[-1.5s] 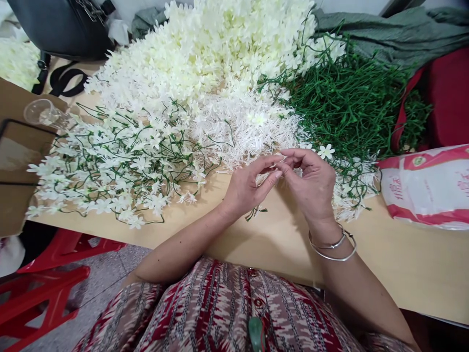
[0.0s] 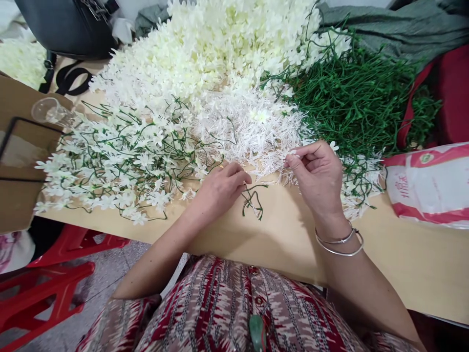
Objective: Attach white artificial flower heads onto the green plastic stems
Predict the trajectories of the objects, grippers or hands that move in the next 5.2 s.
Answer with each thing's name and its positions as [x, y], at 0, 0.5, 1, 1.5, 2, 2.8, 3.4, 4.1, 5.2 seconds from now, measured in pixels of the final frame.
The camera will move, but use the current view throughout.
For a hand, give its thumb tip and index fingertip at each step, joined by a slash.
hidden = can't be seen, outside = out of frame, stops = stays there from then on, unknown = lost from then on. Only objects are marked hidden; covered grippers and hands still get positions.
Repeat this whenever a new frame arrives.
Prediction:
green plastic stem: [253, 198] [259, 207] [264, 210] [259, 180] [254, 184] [255, 187] [254, 188] [253, 187] [251, 201]
white artificial flower head: [292, 154] [290, 155] [293, 152] [289, 155] [275, 166] [271, 172] [268, 171] [266, 171] [269, 208]
left hand: [247, 185]/[249, 185] [262, 197]/[256, 198] [276, 200]/[271, 195] [269, 169]/[267, 167] [264, 167]/[263, 166] [267, 175]/[263, 174] [267, 174]/[263, 173] [266, 174]/[261, 176] [266, 170]/[268, 166]
right hand: [285, 156]/[294, 157] [282, 156]/[292, 157] [286, 154]/[296, 155] [283, 157]/[292, 156] [272, 165]/[275, 166] [265, 172]/[271, 173] [261, 171]/[268, 172] [262, 172]/[268, 173] [271, 171]/[274, 168]

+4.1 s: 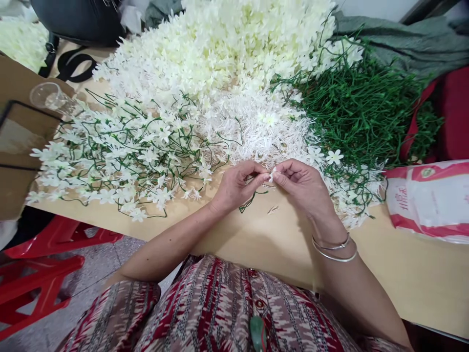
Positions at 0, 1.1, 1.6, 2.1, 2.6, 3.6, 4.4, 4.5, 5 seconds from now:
green plastic stem: [258, 190] [256, 204] [256, 204] [256, 204] [256, 204] [256, 204] [256, 204] [262, 211] [259, 191]
white artificial flower head: [272, 175] [272, 211] [272, 211] [272, 211] [272, 211] [272, 211] [272, 211] [272, 211] [278, 197]
white artificial flower head: hidden [274, 174] [262, 164] [273, 170] [277, 169] [277, 167] [297, 160] stops
left hand: [272, 177]/[266, 179] [272, 173]/[274, 170] [264, 163]/[257, 166] [269, 173]/[268, 172] [270, 175]/[273, 173] [270, 174]/[274, 169] [268, 202]/[268, 199] [261, 221]/[263, 218] [265, 184]/[261, 184]
right hand: [268, 175]/[273, 176] [277, 175]/[280, 172] [277, 176]/[279, 180] [266, 176]/[281, 173] [268, 176]/[274, 164] [272, 170]/[278, 169] [290, 161]/[298, 163] [291, 161]/[298, 164] [288, 164]/[292, 164]

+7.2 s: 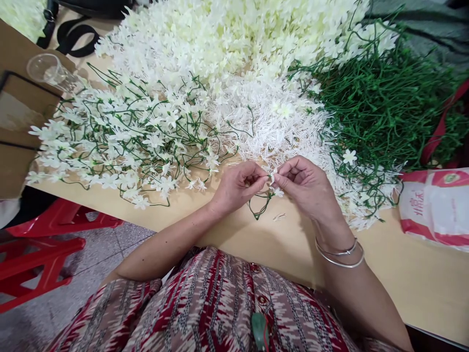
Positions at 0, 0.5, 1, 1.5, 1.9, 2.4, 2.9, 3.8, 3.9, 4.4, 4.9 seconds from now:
white artificial flower head: [281, 110] [281, 110] [281, 110] [281, 110] [281, 110] [281, 110] [281, 110] [287, 92] [285, 95] [284, 136] [287, 144]
left hand: [268, 178]/[264, 183] [267, 179]/[262, 184] [269, 176]/[264, 180] [271, 176]/[266, 180] [269, 171]/[263, 174] [250, 173]/[264, 163] [262, 198]/[258, 192] [276, 110]/[285, 111] [275, 108]/[280, 113] [282, 145]/[277, 134] [286, 150]/[277, 142]
right hand: [269, 175]/[280, 176] [269, 178]/[281, 178] [275, 171]/[277, 165] [267, 177]/[273, 175] [271, 172]/[276, 170] [279, 167]/[282, 164] [296, 158]/[298, 160] [312, 152]/[322, 149] [308, 153]/[321, 145] [298, 157]/[317, 148] [298, 159]/[307, 155]

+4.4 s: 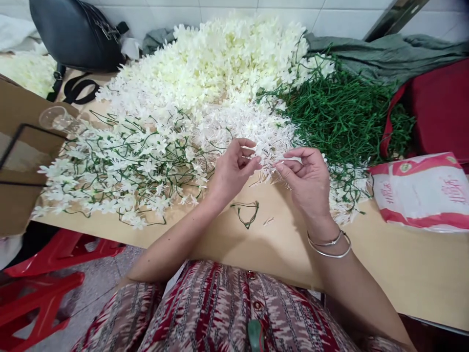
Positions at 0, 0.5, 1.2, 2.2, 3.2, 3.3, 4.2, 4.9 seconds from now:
green plastic stem: [247, 213] [247, 213] [247, 213] [247, 213] [247, 213] [247, 213] [263, 214] [254, 176]
white artificial flower head: [259, 151] [263, 157] [270, 163] [271, 164] [281, 164] [283, 164] [286, 163] [266, 183]
left hand: [260, 158]/[254, 150] [263, 162]/[255, 156] [269, 168]/[260, 167] [271, 169]/[265, 166] [265, 166]/[268, 164] [265, 186]/[268, 184] [263, 206]/[260, 209] [255, 176]/[249, 175]
right hand: [275, 167]/[289, 157] [274, 168]/[281, 164] [270, 169]/[282, 169] [270, 168]/[273, 166] [275, 166]/[280, 165] [276, 165]/[282, 165] [278, 164]/[283, 164] [261, 183]/[264, 182]

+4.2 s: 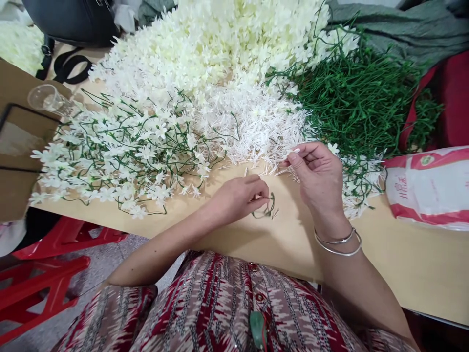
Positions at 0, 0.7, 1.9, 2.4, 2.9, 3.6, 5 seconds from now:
green plastic stem: [267, 205] [260, 165] [251, 178] [251, 178] [251, 185] [249, 186] [249, 198]
white artificial flower head: [295, 152] [273, 173] [275, 170] [271, 173] [267, 178] [264, 178] [274, 196]
left hand: [267, 197]/[263, 200] [261, 165]/[254, 164] [262, 170]/[261, 167] [261, 169]/[261, 168] [266, 177]/[260, 180] [263, 177]/[259, 181] [267, 194]/[266, 196]
right hand: [286, 153]/[291, 153] [268, 173]/[270, 172] [270, 172]/[274, 169] [266, 174]/[269, 171] [261, 181]/[271, 177] [257, 180]/[268, 178] [275, 209]/[276, 218]

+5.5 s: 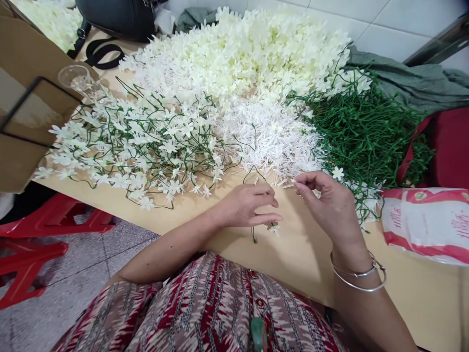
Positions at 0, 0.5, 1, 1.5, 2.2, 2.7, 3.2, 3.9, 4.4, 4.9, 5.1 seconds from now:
white artificial flower head: hidden hidden hidden hidden [280, 154] [292, 177] [292, 182] [296, 183] [286, 184] stops
left hand: [282, 220]/[277, 210] [258, 183]/[267, 178] [269, 211]/[273, 207] [276, 223]/[278, 215] [274, 155]/[272, 160] [295, 173]/[280, 174] [294, 190]/[283, 189] [295, 190]/[283, 181] [286, 190]/[279, 180] [282, 187]/[281, 182] [282, 189]/[280, 182]
right hand: [295, 184]/[294, 185] [293, 179]/[294, 179] [291, 181]/[293, 181] [315, 170]/[319, 171] [306, 175]/[307, 176] [296, 182]/[302, 183] [288, 186]/[301, 182] [293, 188]/[303, 183] [284, 190]/[296, 187] [277, 190]/[295, 184] [277, 190]/[295, 186]

